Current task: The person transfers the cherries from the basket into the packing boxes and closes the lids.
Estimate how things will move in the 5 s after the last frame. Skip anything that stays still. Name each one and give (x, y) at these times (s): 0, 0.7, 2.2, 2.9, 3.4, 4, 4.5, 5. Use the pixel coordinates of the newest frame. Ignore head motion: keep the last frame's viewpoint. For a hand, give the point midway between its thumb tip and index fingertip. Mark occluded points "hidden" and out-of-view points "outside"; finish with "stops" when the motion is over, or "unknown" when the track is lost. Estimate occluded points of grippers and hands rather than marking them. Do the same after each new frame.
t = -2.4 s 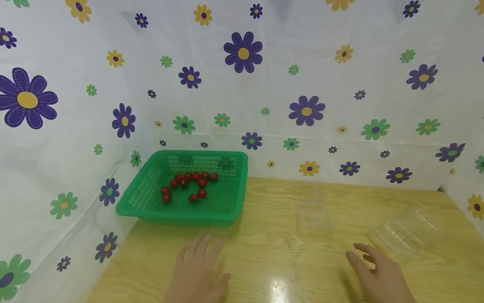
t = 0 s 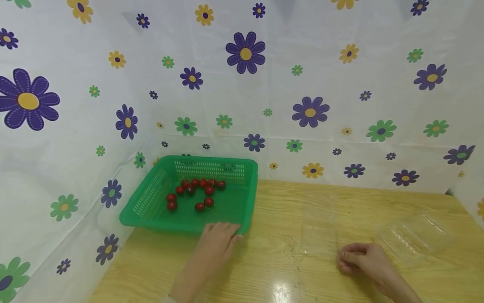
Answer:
green plastic basket: (194, 195) (199, 204) (203, 211) stops
clear plastic clamshell box: (319, 230) (318, 240) stops
pair of red cherries, one dark-tipped: (193, 186) (193, 186) (193, 186) (193, 186) (193, 186) (193, 186) (193, 186) (206, 193)
left hand: (234, 227) (244, 237) (220, 213) (203, 185) (194, 184) (191, 187) (191, 193) (189, 197)
right hand: (328, 246) (325, 260) (322, 259) (321, 266) (320, 270) stops

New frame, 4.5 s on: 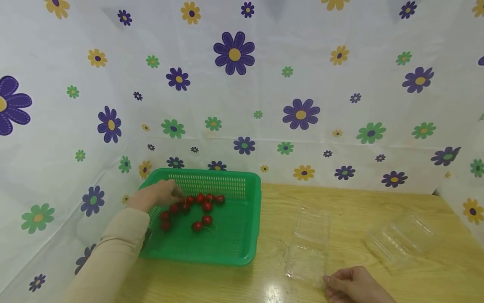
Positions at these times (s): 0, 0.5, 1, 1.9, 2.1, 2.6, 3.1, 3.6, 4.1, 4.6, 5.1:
pair of red cherries, one dark-tipped: (188, 204) (187, 204) (180, 210) (181, 206) (181, 208) (186, 207) (189, 209) (197, 210) (202, 220) (212, 222) (227, 225)
left hand: (179, 198) (177, 201) (175, 200) (176, 197) (175, 197) (176, 198) (178, 199) (185, 203) (191, 215) (200, 221) (212, 225)
right hand: (312, 275) (313, 275) (313, 275) (312, 270) (314, 265) stops

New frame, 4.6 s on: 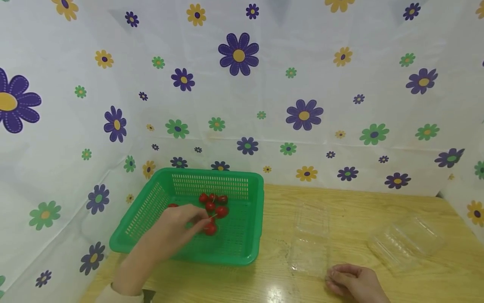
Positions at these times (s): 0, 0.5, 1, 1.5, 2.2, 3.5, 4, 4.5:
pair of red cherries, one dark-tipped: (216, 221) (231, 224) (250, 235) (276, 251) (306, 263) (318, 259) stops
left hand: (204, 219) (215, 223) (233, 234) (256, 245) (283, 257) (299, 251) (298, 251) (295, 252)

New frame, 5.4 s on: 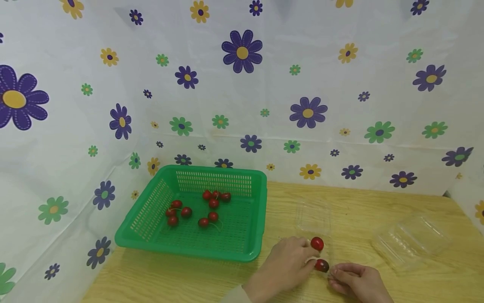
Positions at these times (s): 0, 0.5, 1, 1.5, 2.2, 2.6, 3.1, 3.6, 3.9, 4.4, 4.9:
left hand: (305, 252) (306, 271) (293, 284) (289, 287) (269, 269) (254, 257) (243, 235) (219, 201) (213, 192) (213, 181) (214, 182)

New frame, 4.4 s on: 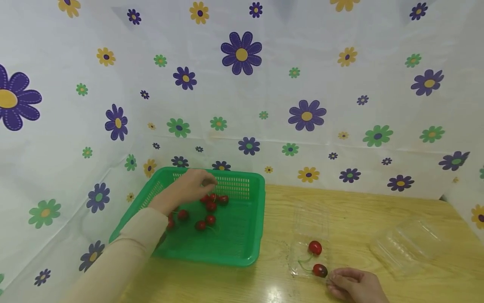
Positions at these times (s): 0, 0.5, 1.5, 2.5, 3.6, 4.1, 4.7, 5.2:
pair of red cherries: (218, 203) (218, 203) (222, 205) (220, 208) (218, 203) (224, 206) (235, 210) (253, 220)
left hand: (210, 183) (211, 185) (211, 195) (211, 196) (214, 188) (219, 194) (230, 196) (245, 207)

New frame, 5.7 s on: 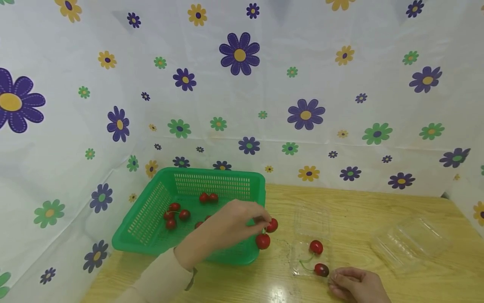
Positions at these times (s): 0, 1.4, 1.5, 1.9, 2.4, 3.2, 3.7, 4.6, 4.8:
pair of red cherries: (267, 233) (297, 248) (299, 252) (303, 256) (305, 258) hidden hidden hidden hidden
left hand: (259, 221) (290, 235) (292, 238) (295, 241) (298, 245) (295, 238) (302, 242) (303, 253) (307, 255)

